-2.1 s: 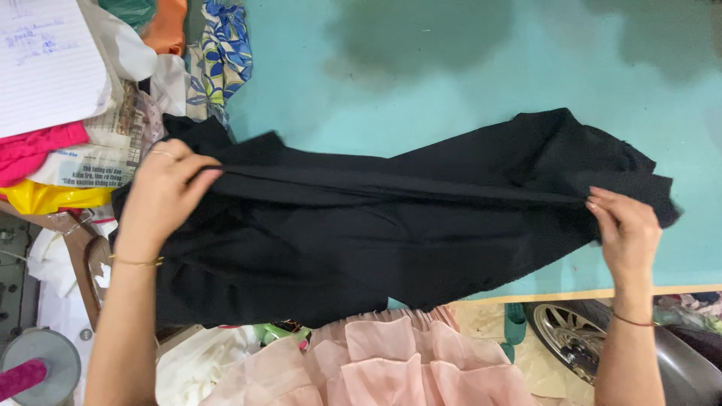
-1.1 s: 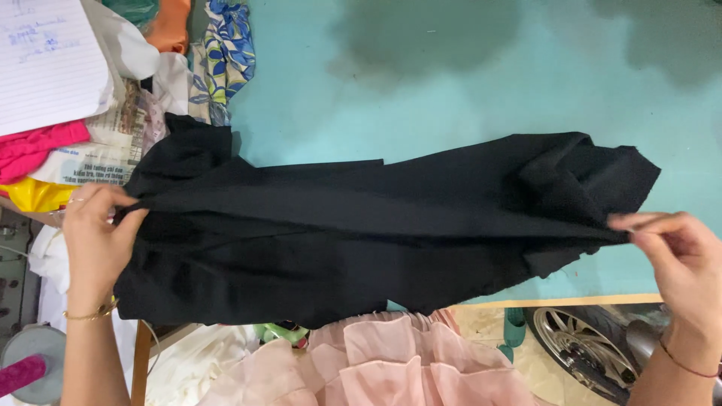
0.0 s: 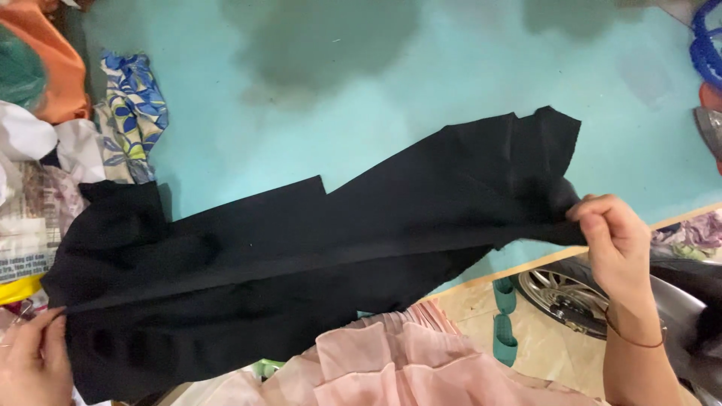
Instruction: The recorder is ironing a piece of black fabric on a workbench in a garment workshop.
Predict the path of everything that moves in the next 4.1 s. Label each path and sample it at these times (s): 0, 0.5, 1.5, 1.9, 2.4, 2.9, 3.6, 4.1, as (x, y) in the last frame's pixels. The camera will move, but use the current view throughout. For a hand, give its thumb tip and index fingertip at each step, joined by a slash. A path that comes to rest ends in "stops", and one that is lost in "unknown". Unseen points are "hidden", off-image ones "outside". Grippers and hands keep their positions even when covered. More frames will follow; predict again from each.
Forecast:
black fabric: (316, 259) (330, 264) (196, 124) (308, 141) (299, 140) (309, 150) (328, 168) (347, 157)
left hand: (60, 328)/(58, 321) (71, 335)/(76, 333) unknown
right hand: (582, 217)/(576, 226) (583, 256)/(577, 247) (620, 33)/(622, 33) (523, 149)/(532, 134) (547, 156)/(539, 158) (619, 132)/(607, 136) (535, 221)/(524, 220) (570, 152)/(579, 143)

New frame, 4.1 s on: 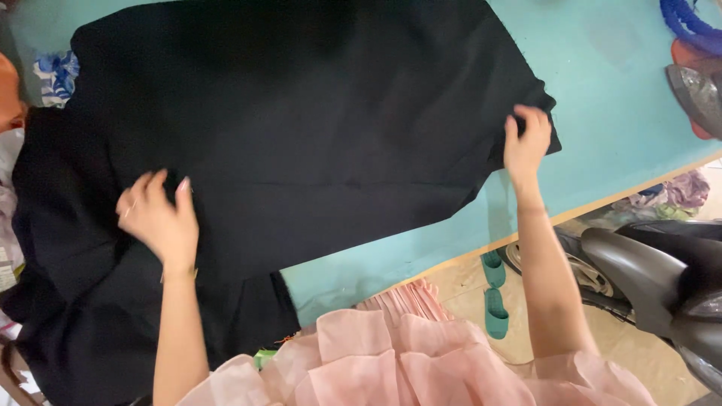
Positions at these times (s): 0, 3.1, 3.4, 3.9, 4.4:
black fabric: (282, 152) (153, 175) (153, 175) (153, 175) (185, 157)
left hand: (183, 186)/(162, 181) (185, 255)/(155, 254) (176, 255)/(144, 255) (126, 265)/(104, 287) (101, 279)/(109, 284)

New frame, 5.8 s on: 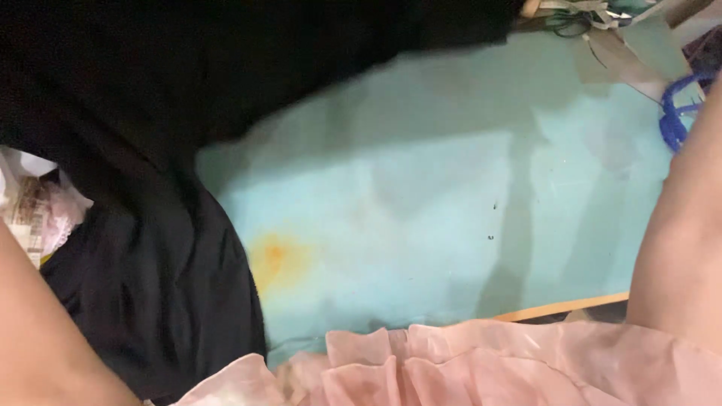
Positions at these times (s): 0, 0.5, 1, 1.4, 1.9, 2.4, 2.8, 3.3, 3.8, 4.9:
black fabric: (180, 101) (329, 144) (321, 159) (313, 172) (312, 198) stops
steam iron with red handle and blue hose: (707, 189) (707, 189) (707, 189) (707, 189) (707, 189) (707, 189) (707, 189) outside outside (506, 169)
left hand: outside (111, 209)/(138, 186) (160, 259)/(188, 244) (149, 311)/(135, 310) (296, 211)/(285, 196) (334, 242)/(309, 221) (372, 232)/(346, 210) (518, 257)/(502, 221) (505, 288)/(493, 259) (350, 217)/(327, 200)
right hand: outside (606, 128)/(592, 120) (585, 192)/(587, 189) (596, 194)/(617, 183) (460, 154)/(462, 132) (467, 210)/(468, 181) (649, 218)/(680, 198) outside (691, 214)/(715, 183) (453, 152)/(477, 135)

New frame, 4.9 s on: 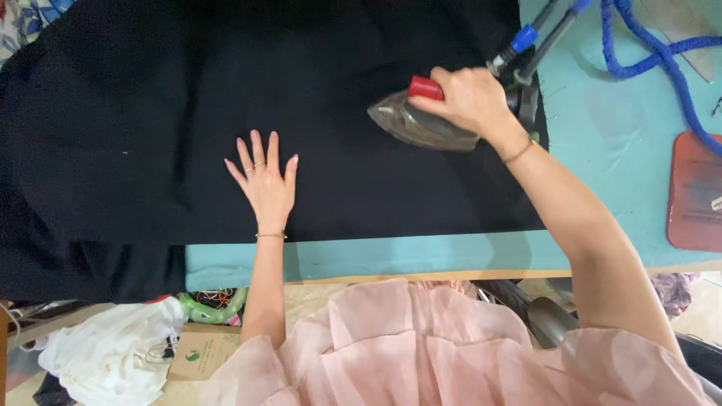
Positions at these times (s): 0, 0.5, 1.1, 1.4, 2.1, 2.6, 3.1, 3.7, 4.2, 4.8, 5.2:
steam iron with red handle and blue hose: (442, 115) (409, 150) (383, 169) (346, 140) (341, 136) (347, 162) (309, 166) (292, 196) (298, 164) (292, 206) (299, 128)
left hand: (295, 157)/(273, 134) (275, 155)/(252, 133) (263, 155)/(239, 136) (241, 156)/(223, 138) (239, 159)/(223, 140) (234, 164)/(222, 147) (358, 239)/(341, 222) (323, 253)/(304, 242) (227, 196)/(213, 184) (206, 161)/(195, 145) (195, 159)/(178, 140)
right hand: (411, 101)/(441, 88) (375, 146)/(406, 132) (347, 166)/(379, 150) (302, 136)/(340, 119) (298, 132)/(333, 115) (304, 157)/(338, 142) (261, 164)/(294, 147) (248, 202)/(277, 181) (251, 158)/(288, 141) (257, 210)/(292, 193) (256, 115)/(296, 103)

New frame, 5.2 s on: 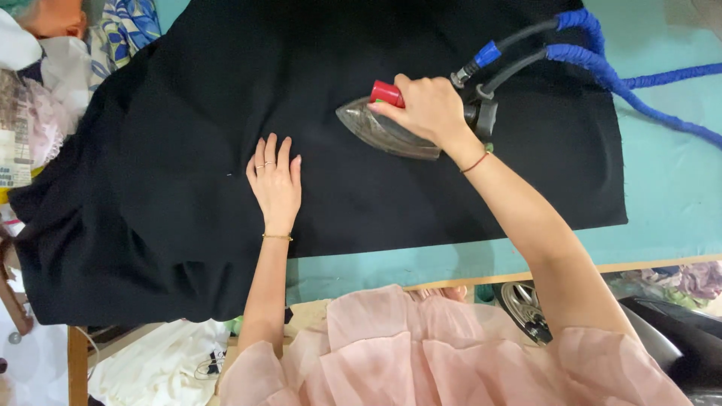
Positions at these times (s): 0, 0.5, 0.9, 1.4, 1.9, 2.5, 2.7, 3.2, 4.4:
steam iron with red handle and blue hose: (406, 122) (408, 180) (405, 150) (418, 189) (418, 136) (427, 179) (426, 153) (426, 130) (562, 118)
left hand: (300, 156)/(286, 138) (290, 155)/(284, 138) (287, 156)/(282, 140) (285, 157)/(279, 141) (285, 157)/(279, 142) (284, 159)/(278, 142) (283, 158)/(277, 142) (284, 158)/(277, 141) (411, 177)/(390, 155)
right hand: (371, 110)/(405, 98) (369, 181)/(403, 167) (367, 147)/(402, 131) (382, 193)/(415, 179) (381, 126)/(415, 113) (392, 179)/(424, 168) (391, 150)/(424, 137) (391, 117)/(424, 106) (529, 110)/(560, 97)

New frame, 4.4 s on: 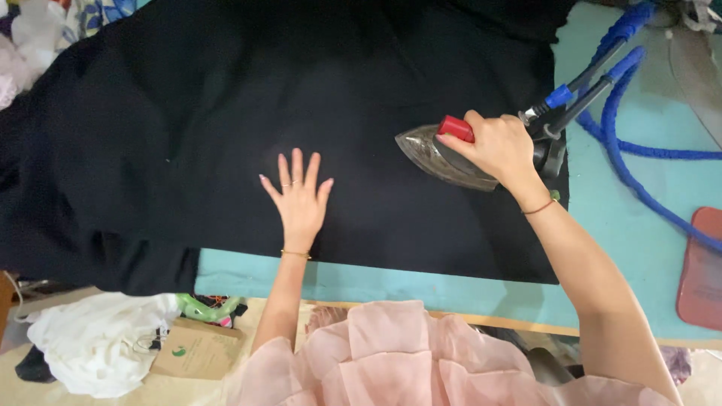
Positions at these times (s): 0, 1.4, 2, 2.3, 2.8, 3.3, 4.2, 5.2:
steam iron with red handle and blue hose: (470, 152) (380, 192) (372, 171) (369, 178) (416, 262) (502, 282) (523, 190) (507, 186)
left hand: (330, 180)/(314, 154) (280, 189)/(268, 171) (308, 147)/(311, 132) (297, 152)/(295, 132) (235, 168)/(220, 162) (210, 175)/(207, 176) (384, 261)/(375, 223) (383, 248)/(372, 218)
right hand: (440, 138)/(474, 132) (339, 179)/(375, 172) (338, 155)/(373, 153) (336, 161)/(372, 155) (386, 263)/(419, 249) (475, 285)/(509, 280) (495, 172)/(532, 172) (478, 170)/(513, 166)

